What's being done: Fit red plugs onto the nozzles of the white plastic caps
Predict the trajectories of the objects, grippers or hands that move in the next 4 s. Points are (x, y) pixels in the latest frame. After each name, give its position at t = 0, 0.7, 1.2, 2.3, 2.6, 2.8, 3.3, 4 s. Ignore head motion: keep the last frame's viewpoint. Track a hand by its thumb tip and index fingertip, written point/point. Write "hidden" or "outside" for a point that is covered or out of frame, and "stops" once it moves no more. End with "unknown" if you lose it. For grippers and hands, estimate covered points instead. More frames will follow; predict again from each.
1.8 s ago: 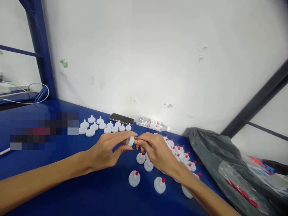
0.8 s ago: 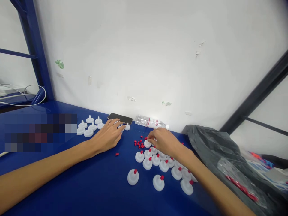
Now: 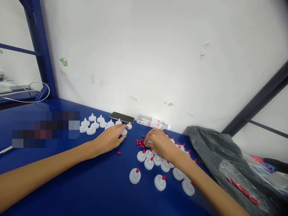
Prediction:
white plastic nozzle cap: (124, 132) (131, 132) (132, 135) (132, 142) (133, 142) (131, 136) (127, 138) (127, 139)
small red plug: hidden (141, 131) (140, 134) hidden hidden (137, 134) (128, 133) (128, 133)
left hand: (125, 135)/(128, 129) (132, 136)/(138, 129) (135, 138)/(138, 129) (132, 145)/(140, 134) (135, 147)/(142, 136) (135, 137)/(137, 133) (129, 136)/(129, 132) (119, 128)/(118, 126)
right hand: (146, 144)/(145, 147) (142, 131)/(140, 131) (138, 133)/(138, 135) (140, 139)/(142, 151) (141, 138)/(143, 150) (143, 132)/(146, 142) (148, 137)/(143, 138) (148, 139)/(145, 140)

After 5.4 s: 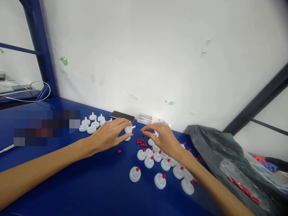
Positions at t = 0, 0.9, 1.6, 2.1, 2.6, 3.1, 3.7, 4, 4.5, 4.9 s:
white plastic nozzle cap: (129, 129) (132, 132) (133, 139) (127, 126) (121, 133) stops
white plastic nozzle cap: (109, 127) (109, 127) (109, 127) hidden hidden hidden (113, 129) (118, 123) (129, 135) (130, 136)
small red plug: (142, 130) (141, 131) (136, 127) (132, 124) (122, 129) stops
left hand: (131, 133)/(132, 125) (134, 137)/(137, 125) (136, 145)/(139, 136) (131, 130)/(131, 126) (125, 130)/(124, 130) (114, 126)/(112, 125) (115, 131)/(115, 128) (119, 125)/(120, 120) (133, 139)/(133, 130) (136, 141)/(135, 132)
right hand: (144, 132)/(140, 133) (140, 133)/(141, 142) (145, 141)/(144, 149) (144, 132)/(144, 137) (146, 134)/(147, 139) (150, 136)/(147, 139) (148, 141)/(143, 140) (150, 134)/(143, 135) (141, 132)/(140, 131) (136, 135)/(138, 133)

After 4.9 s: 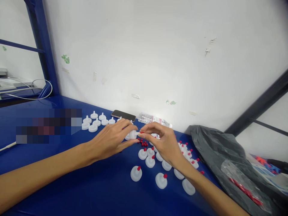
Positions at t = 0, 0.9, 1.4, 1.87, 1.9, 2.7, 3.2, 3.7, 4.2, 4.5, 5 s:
white plastic nozzle cap: (132, 135) (135, 144) (154, 123) (147, 132) (147, 132) (146, 139) stops
white plastic nozzle cap: (130, 124) (130, 124) (130, 124) (130, 124) (130, 124) (130, 124) (130, 124) (128, 124) (133, 125) (136, 127) (136, 127)
small red plug: (141, 132) (143, 137) (147, 134) (150, 132) (150, 132) (149, 134) stops
small red plug: (121, 151) (121, 151) (121, 151) hidden hidden hidden (128, 123) (123, 117) (126, 120) (128, 122) (132, 126)
left hand: (137, 140)/(137, 131) (135, 151)/(142, 138) (127, 122)/(129, 117) (125, 145)/(118, 146) (124, 148)/(118, 148) (126, 135)/(120, 141) (124, 125)/(128, 126) (119, 118)/(124, 118) (126, 126)/(132, 125) (128, 129)/(135, 128) (128, 128)/(134, 128)
right hand: (138, 134)/(140, 132) (146, 147)/(143, 150) (157, 121)/(157, 129) (151, 132)/(152, 137) (151, 133)/(151, 137) (149, 135)/(151, 139) (149, 131)/(149, 132) (127, 123)/(129, 120) (132, 127)/(132, 127) (135, 130)/(133, 128) (133, 130)/(132, 123)

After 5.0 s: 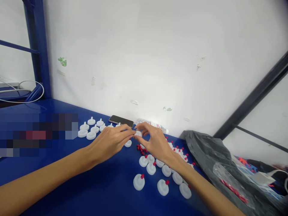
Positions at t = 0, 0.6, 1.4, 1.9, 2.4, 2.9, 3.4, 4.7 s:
white plastic nozzle cap: (119, 127) (119, 127) (119, 127) (119, 127) (119, 127) (120, 128) (117, 125) (131, 127)
small red plug: (134, 133) (131, 133) (132, 130) (140, 132) (138, 135) stops
small red plug: hidden hidden hidden hidden hidden hidden (144, 135) (138, 129)
left hand: (131, 135)/(136, 135) (125, 135)/(126, 141) (128, 129)/(127, 134) (111, 128)/(122, 122) (114, 129)/(124, 128) (115, 131)/(121, 130) (117, 130)/(121, 124) (134, 125)/(133, 124)
right hand: (135, 137)/(135, 130) (133, 140)/(130, 129) (133, 135)/(130, 125) (139, 133)/(139, 133) (142, 132)/(141, 135) (146, 140)/(142, 141) (145, 135)/(142, 138) (136, 129)/(134, 130)

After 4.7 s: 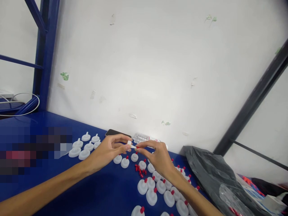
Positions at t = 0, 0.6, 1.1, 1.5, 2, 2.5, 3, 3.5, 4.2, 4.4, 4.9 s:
white plastic nozzle cap: (130, 145) (131, 147) (137, 140) (145, 153) (145, 156) stops
white plastic nozzle cap: hidden hidden hidden (106, 145) (113, 150) (114, 147) (124, 149) (129, 151) (130, 155) (129, 158) (152, 168)
small red plug: (137, 147) (140, 144) (142, 142) (145, 147) (148, 152) stops
left hand: (133, 144)/(132, 140) (135, 148)/(134, 143) (125, 138)/(127, 137) (108, 143)/(107, 143) (110, 151)/(114, 147) (113, 148)/(115, 146) (123, 150)/(127, 144) (130, 154)/(134, 145) (130, 157)/(137, 146) (130, 160)/(136, 149) (124, 143)/(128, 142)
right hand: (136, 147)/(133, 148) (138, 149)/(137, 159) (142, 143)/(144, 154) (145, 148)/(151, 157) (149, 167)/(147, 168) (150, 173)/(147, 175) (139, 152)/(139, 153) (137, 152)/(136, 153) (138, 153)/(141, 164) (136, 154)/(141, 165) (149, 161)/(161, 170)

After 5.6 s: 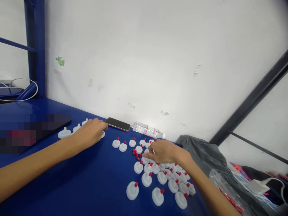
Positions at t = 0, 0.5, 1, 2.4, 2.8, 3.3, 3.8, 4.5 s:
white plastic nozzle cap: (102, 134) (106, 135) (123, 137) (127, 138) (128, 136) (130, 139) (131, 143) (129, 138)
small red plug: hidden (140, 154) (136, 135) (135, 135) (135, 135) hidden hidden hidden
left hand: (100, 130)/(104, 131) (105, 135)/(112, 128) (123, 140)/(128, 135) (127, 141)/(134, 136) (127, 140)/(133, 134) (129, 142)/(138, 133) (128, 147)/(139, 138) (129, 141)/(136, 131)
right hand: (144, 153)/(157, 158) (143, 153)/(140, 156) (137, 137)/(135, 139) (134, 135)/(133, 137) (134, 134)/(134, 144) (137, 134)/(143, 149) (134, 137)/(143, 151) (137, 140)/(136, 145)

